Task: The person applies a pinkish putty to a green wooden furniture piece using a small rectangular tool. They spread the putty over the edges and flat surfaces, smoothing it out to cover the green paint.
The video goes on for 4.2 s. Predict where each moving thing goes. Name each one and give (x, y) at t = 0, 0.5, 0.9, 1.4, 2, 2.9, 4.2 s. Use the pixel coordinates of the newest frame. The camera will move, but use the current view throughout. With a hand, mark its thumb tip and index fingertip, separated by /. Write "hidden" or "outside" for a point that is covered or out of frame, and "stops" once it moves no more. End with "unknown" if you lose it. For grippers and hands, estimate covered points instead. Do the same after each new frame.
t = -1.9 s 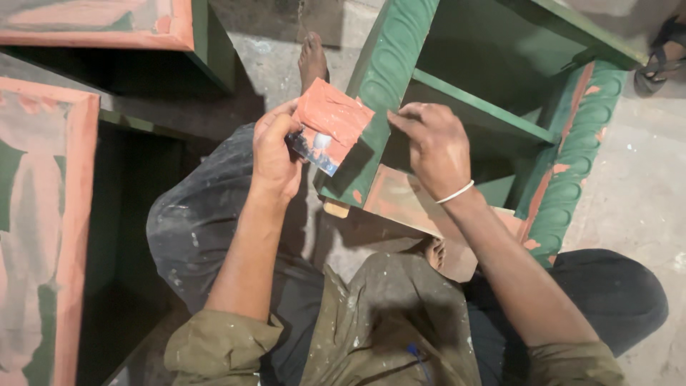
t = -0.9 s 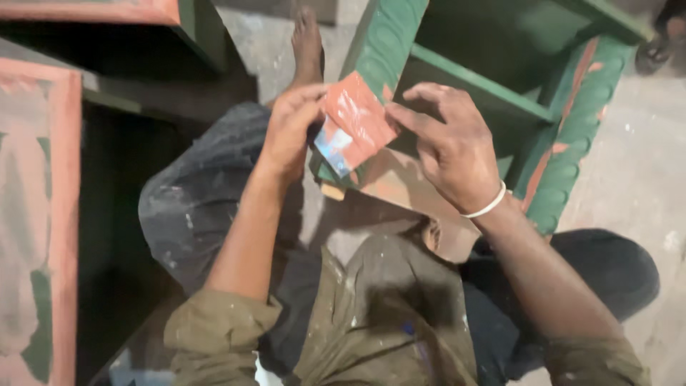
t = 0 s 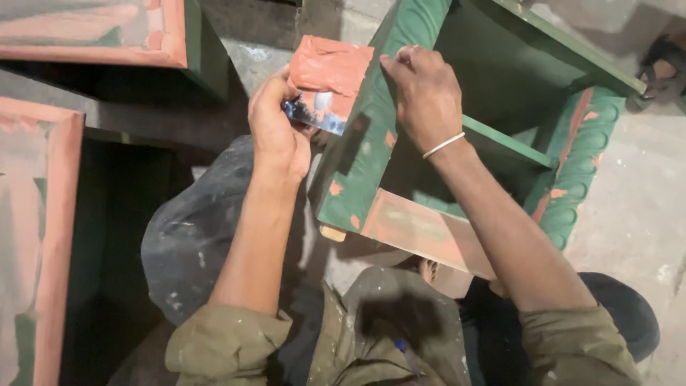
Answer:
small rectangular putty scraper: (327, 84) (333, 83) (336, 87) (338, 91) (353, 109) (356, 110) (359, 120)
left hand: (288, 85)/(304, 65) (294, 86)/(306, 62) (297, 89)/(313, 64) (300, 89)/(320, 63) (317, 98)/(338, 81) (319, 97)/(337, 80) (328, 102)/(344, 92)
right hand: (399, 82)/(384, 61) (419, 80)/(392, 57) (446, 79)/(426, 55) (440, 100)/(417, 75) (449, 101)/(420, 72) (441, 113)/(417, 79) (423, 137)/(390, 132)

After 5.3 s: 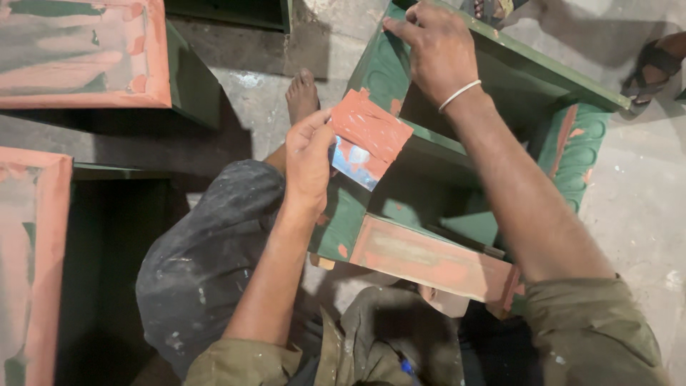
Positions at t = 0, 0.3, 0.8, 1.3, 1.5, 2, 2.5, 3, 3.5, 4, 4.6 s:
small rectangular putty scraper: (368, 138) (366, 138) (367, 137) (369, 136) (373, 141) (397, 207) (408, 195) (481, 161) (517, 173) (500, 167) (491, 166)
left hand: (334, 122)/(353, 109) (332, 123)/(350, 110) (333, 122)/(350, 108) (334, 121)/(352, 109) (343, 122)/(362, 115) (394, 176)/(407, 181) (398, 166)/(413, 169) (460, 127)/(477, 130) (494, 140)/(514, 140) (474, 141)/(496, 138) (465, 138)/(489, 134)
right hand: (416, 40)/(392, 29) (446, 37)/(426, 19) (443, 71)/(418, 40) (440, 71)/(416, 38) (448, 94)/(423, 60) (455, 206)/(411, 179) (452, 232)/(427, 191) (549, 145)/(580, 118) (508, 132)/(546, 107) (503, 124)/(536, 98) (500, 116)/(525, 92)

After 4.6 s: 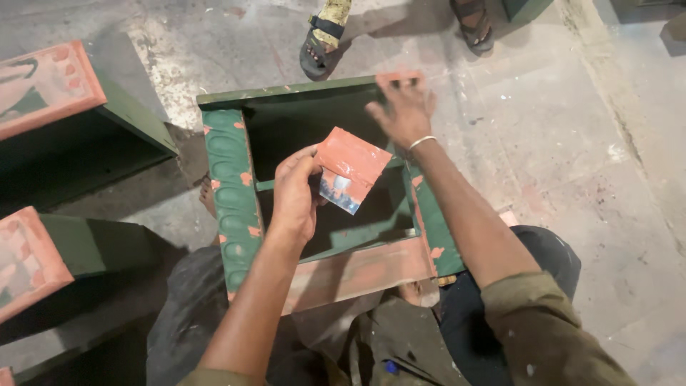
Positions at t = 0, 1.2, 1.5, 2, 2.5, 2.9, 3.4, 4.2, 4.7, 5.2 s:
small rectangular putty scraper: (352, 169) (332, 148) (351, 150) (346, 149) (339, 146) (311, 126) (310, 129) (289, 147) (269, 121) (237, 130)
left hand: (316, 161)/(334, 146) (299, 147)/(320, 124) (321, 143)/(340, 125) (319, 133)/(335, 123) (312, 128)/(324, 133) (273, 118)/(289, 115) (272, 121)/(284, 118) (264, 158)/(272, 127) (237, 130)/(246, 101) (209, 145)/(215, 113)
right hand: (374, 114)/(382, 84) (389, 125)/(367, 88) (408, 153)/(388, 111) (418, 165)/(391, 141) (411, 174)/(373, 155) (362, 106)/(402, 58) (395, 112)/(410, 65) (331, 126)/(341, 72) (348, 115)/(361, 60) (312, 110)/(302, 60)

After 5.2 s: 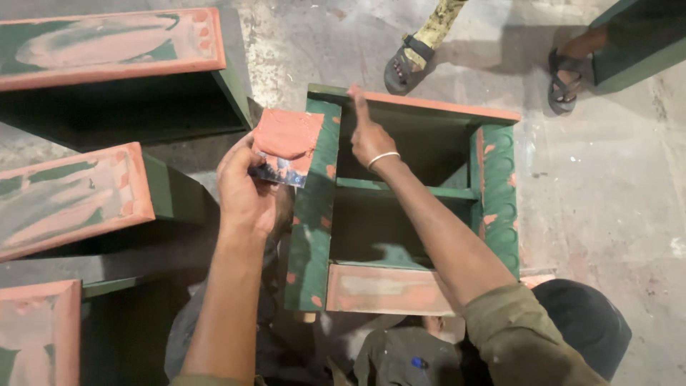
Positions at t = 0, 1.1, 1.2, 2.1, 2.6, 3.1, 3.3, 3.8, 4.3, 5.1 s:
small rectangular putty scraper: (286, 146) (308, 166) (297, 164) (290, 161) (296, 167) (376, 216) (430, 274) (438, 329) (439, 356) (437, 375)
left hand: (258, 155)/(270, 126) (277, 167)/(298, 136) (269, 168)/(289, 134) (262, 171)/(280, 135) (267, 169)/(287, 137) (342, 205)/(365, 179) (405, 256)/(439, 238) (421, 300)/(447, 290) (411, 326)/(426, 323) (411, 357)/(443, 340)
right hand: (359, 136)/(361, 88) (361, 128)/(340, 93) (330, 121)/(326, 82) (327, 125)/(324, 89) (471, 152)/(470, 113) (521, 182)/(521, 135) (481, 286)/(472, 218) (482, 323)/(463, 271) outside/(429, 334) outside

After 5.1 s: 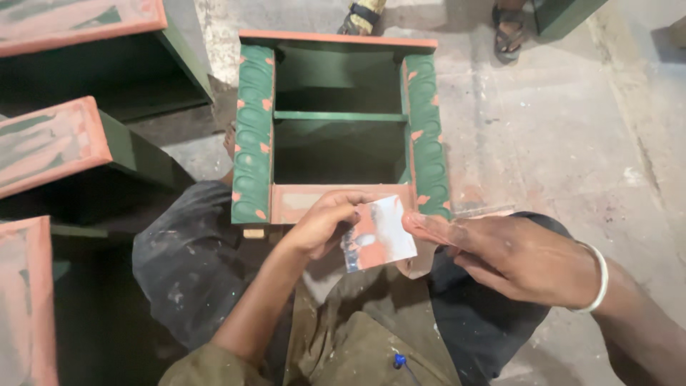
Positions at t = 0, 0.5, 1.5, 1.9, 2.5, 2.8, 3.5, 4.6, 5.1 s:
small rectangular putty scraper: (378, 233) (405, 225) (416, 220) (442, 149) (507, 175) (527, 234) (542, 201) (433, 129) (351, 132)
left hand: (355, 219)/(382, 205) (380, 203)/(417, 185) (409, 188)/(430, 186) (424, 133)/(436, 119) (494, 157)/(511, 151) (517, 206)/(524, 206) (531, 179)/(552, 180) (403, 137)/(402, 111) (214, 143)/(211, 138)
right hand: (460, 270)/(415, 219) (451, 254)/(430, 201) (452, 229)/(416, 188) (521, 215)/(494, 182) (519, 264)/(538, 250) (520, 275)/(538, 262) (577, 234)/(593, 194) (428, 173)/(411, 158) (358, 144)/(341, 154)

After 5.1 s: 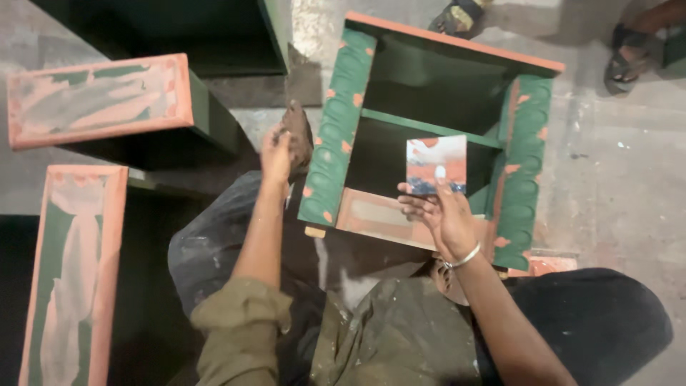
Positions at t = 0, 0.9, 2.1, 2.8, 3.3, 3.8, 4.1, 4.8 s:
small rectangular putty scraper: (436, 165) (350, 187) (386, 132) (488, 115) (617, 124) (659, 129) (626, 136) (541, 106)
green wooden cabinet with carved trim: (429, 139) (447, 150) (427, 152) (429, 117) (481, 126) (495, 143) (475, 143) (405, 110)
left hand: (286, 132)/(283, 125) (312, 211)/(320, 220) (316, 211)/(326, 215) (323, 187)/(312, 217) (339, 169)/(353, 181) (367, 97)/(406, 117) (352, 97)/(387, 118) (284, 82)/(307, 70)
right hand: (440, 181)/(418, 184) (366, 189)/(361, 200) (398, 146)/(399, 141) (505, 135)/(484, 111) (634, 129)/(613, 121) (673, 147)/(641, 139) (643, 146)/(629, 137) (555, 122)/(530, 118)

